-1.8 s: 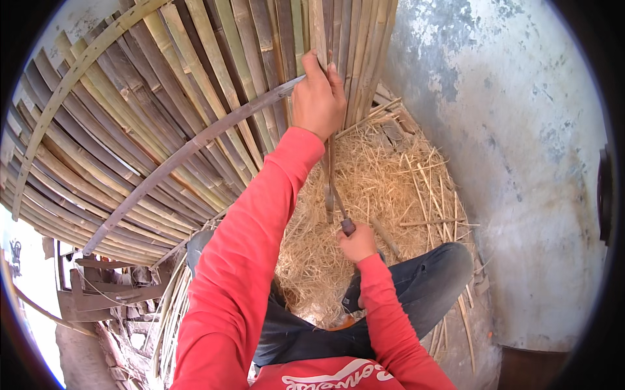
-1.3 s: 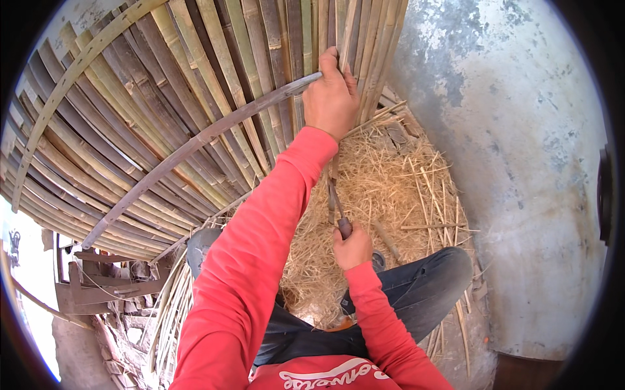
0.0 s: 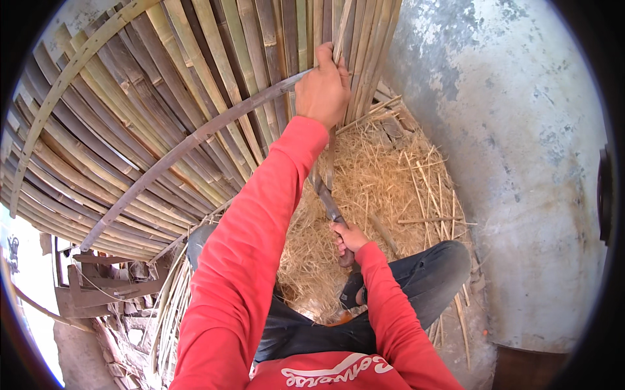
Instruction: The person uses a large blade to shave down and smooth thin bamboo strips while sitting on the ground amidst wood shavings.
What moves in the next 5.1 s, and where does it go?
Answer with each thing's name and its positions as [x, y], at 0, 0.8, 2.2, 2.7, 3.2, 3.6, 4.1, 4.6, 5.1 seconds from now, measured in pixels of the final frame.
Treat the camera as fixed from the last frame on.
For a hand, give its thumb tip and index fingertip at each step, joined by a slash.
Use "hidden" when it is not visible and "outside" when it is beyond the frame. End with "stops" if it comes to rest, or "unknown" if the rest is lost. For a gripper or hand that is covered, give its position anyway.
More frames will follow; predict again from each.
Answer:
machete with dark handle: [330, 207] [333, 215] [327, 218] [408, 222] [405, 184] [405, 137] [391, 136] [402, 168] [431, 175]
long bamboo strip: [332, 136] [347, 142] [330, 126] [325, 125] [351, 121] [397, 124] [385, 114] [352, 123] [324, 131]
thin bamboo strip: hidden hidden hidden [307, 135] [326, 130] [320, 150] [246, 151] [270, 235] [270, 235]
left hand: [339, 61]/[326, 50] [366, 67]/[352, 53] [335, 56]/[323, 52] [326, 56]/[316, 62] [365, 68]/[364, 72] [352, 77]/[350, 74] [398, 116]/[389, 70] [370, 82]/[348, 78] [334, 65]/[314, 68]
right hand: [332, 227]/[332, 233] [333, 238]/[336, 246] [328, 238]/[336, 239] [426, 276]/[433, 278] [378, 221]/[387, 219] [367, 168]/[380, 168] [359, 167]/[369, 162] [377, 206]/[384, 205] [372, 230]/[383, 223]

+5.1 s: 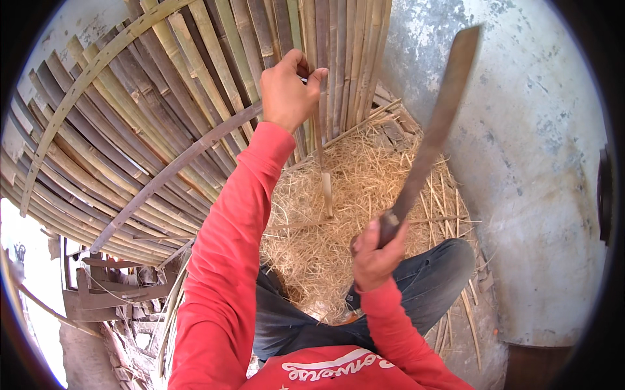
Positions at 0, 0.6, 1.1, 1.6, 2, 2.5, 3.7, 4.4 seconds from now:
machete with dark handle: [422, 166] [375, 179] [342, 214] [349, 216] [349, 207] [373, 172] [333, 176] [349, 215]
long bamboo strip: [317, 132] [309, 131] [321, 131] [323, 129] [325, 127] [321, 129] [302, 135] [294, 128]
left hand: [323, 70]/[305, 74] [312, 70]/[293, 75] [326, 72]/[307, 74] [330, 70]/[312, 72] [341, 70]/[322, 70] [331, 68]/[313, 69] [299, 70]/[285, 74] [283, 72]/[272, 78]
right hand: [368, 221]/[379, 216] [359, 212]/[364, 217] [341, 240]/[344, 243] [350, 244]/[357, 244] [350, 233]/[353, 234] [356, 213]/[364, 203] [323, 211]/[333, 199] [343, 229]/[344, 233]

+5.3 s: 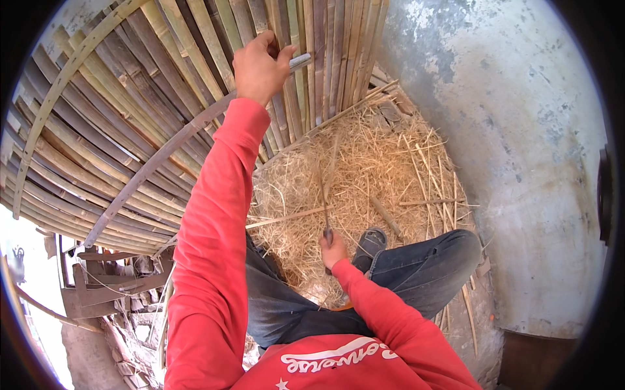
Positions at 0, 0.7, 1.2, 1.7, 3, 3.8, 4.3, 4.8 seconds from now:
machete with dark handle: [326, 216] [332, 185] [358, 177] [373, 173] [383, 176] [358, 201] [348, 211] [347, 210]
long bamboo strip: [296, 112] [282, 121] [273, 118] [248, 112] [143, 172] [136, 166] stops
short pale bamboo sliver: [331, 168] hidden hidden [329, 164] hidden [385, 178] stops
left hand: [291, 47]/[274, 53] [270, 55]/[258, 60] [285, 121]/[281, 113] [209, 52]/[212, 29] [48, 176]/[43, 157] [52, 198]/[41, 186] [52, 198]/[42, 183] [49, 204]/[41, 188]
right hand: [321, 237]/[329, 231] [327, 214]/[330, 211] [333, 219]/[341, 216] [343, 212]/[361, 199] [377, 205]/[379, 198] [372, 244]/[368, 222] [376, 258]/[362, 237] [376, 257]/[360, 237]

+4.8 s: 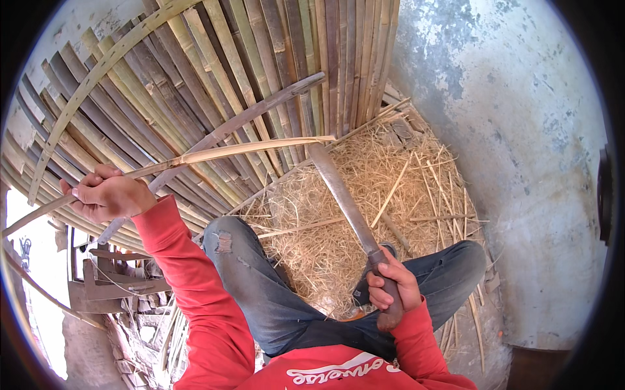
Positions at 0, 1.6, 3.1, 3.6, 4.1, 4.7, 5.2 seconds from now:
machete with dark handle: [357, 219] [316, 205] [369, 186] [365, 196] [386, 177] [377, 178] [372, 174]
long bamboo strip: [161, 167] [211, 168] [315, 114] [318, 115] [303, 125] [300, 128] [299, 118]
left hand: [74, 190]/[66, 174] [185, 159]/[178, 134] [314, 99]/[318, 90] [316, 60]/[321, 50] [286, 67]/[298, 80] [275, 60]/[290, 75] [265, 14]/[287, 27]
right hand: [383, 265]/[369, 246] [334, 250]/[318, 234] [362, 230]/[370, 218] [357, 237]/[362, 233] [362, 225]/[373, 219] [363, 231]/[366, 229] [359, 221]/[363, 214]

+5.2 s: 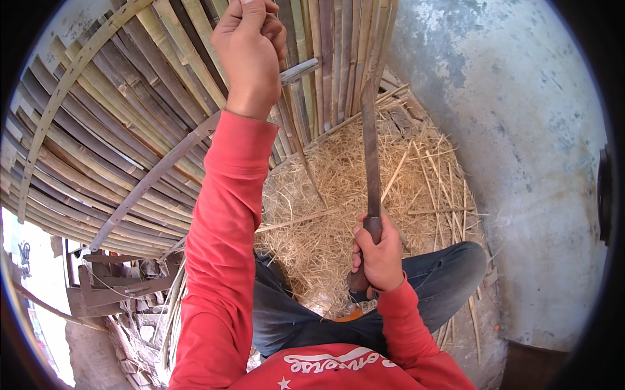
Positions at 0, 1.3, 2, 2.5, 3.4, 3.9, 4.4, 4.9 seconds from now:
machete with dark handle: [372, 175] [366, 174] [336, 190] [400, 146] [338, 199] [347, 235] [378, 170] [386, 151]
long bamboo strip: [287, 117] [303, 115] [300, 106] [294, 104] [310, 107] [298, 105] [285, 105] [295, 107]
left hand: outside/[271, 9] [274, 28]/[290, 52] [253, 38]/[278, 57] [247, 32]/[269, 60] [297, 27]/[307, 60] [271, 21]/[283, 53] [242, 30]/[255, 61] [264, 26]/[278, 59]
right hand: [357, 228]/[361, 220] [332, 221]/[338, 218] [327, 225]/[330, 223] [352, 198]/[357, 193] [334, 243]/[338, 246] [354, 267]/[364, 263] [346, 214]/[347, 210] [357, 194]/[356, 192]

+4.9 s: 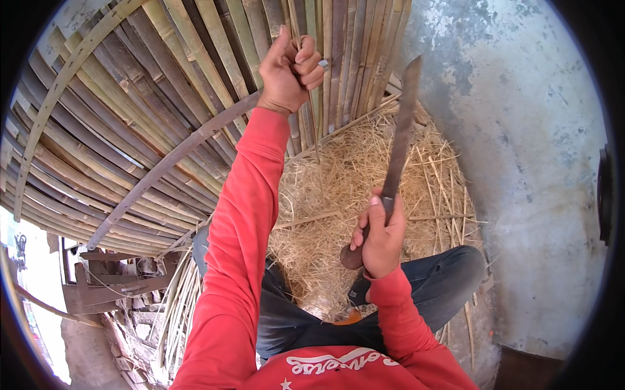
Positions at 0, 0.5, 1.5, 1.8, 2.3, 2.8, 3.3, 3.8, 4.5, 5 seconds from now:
machete with dark handle: [397, 161] [355, 204] [390, 172] [327, 236] [367, 176] [347, 200] [338, 242] [336, 236] [337, 222] [345, 206]
long bamboo strip: [310, 112] [325, 117] [311, 156] [317, 157] [300, 155] [300, 150] [306, 146] [292, 130] [282, 137] [289, 137]
left hand: [281, 24]/[293, 60] [307, 23]/[315, 60] [294, 32]/[301, 58] [306, 31]/[312, 56] [264, 36]/[277, 56] [256, 38]/[269, 63] [260, 37]/[274, 58] [264, 48]/[269, 49] [245, 44]/[257, 52] [247, 54]/[268, 73]
right hand: [367, 204]/[366, 201] [345, 235]/[345, 237] [363, 218]/[363, 214] [325, 253]/[327, 253] [337, 223]/[341, 221] [334, 230]/[336, 231] [332, 258]/[337, 259] [331, 250]/[331, 252] [330, 246]/[331, 247] [335, 234]/[336, 235]

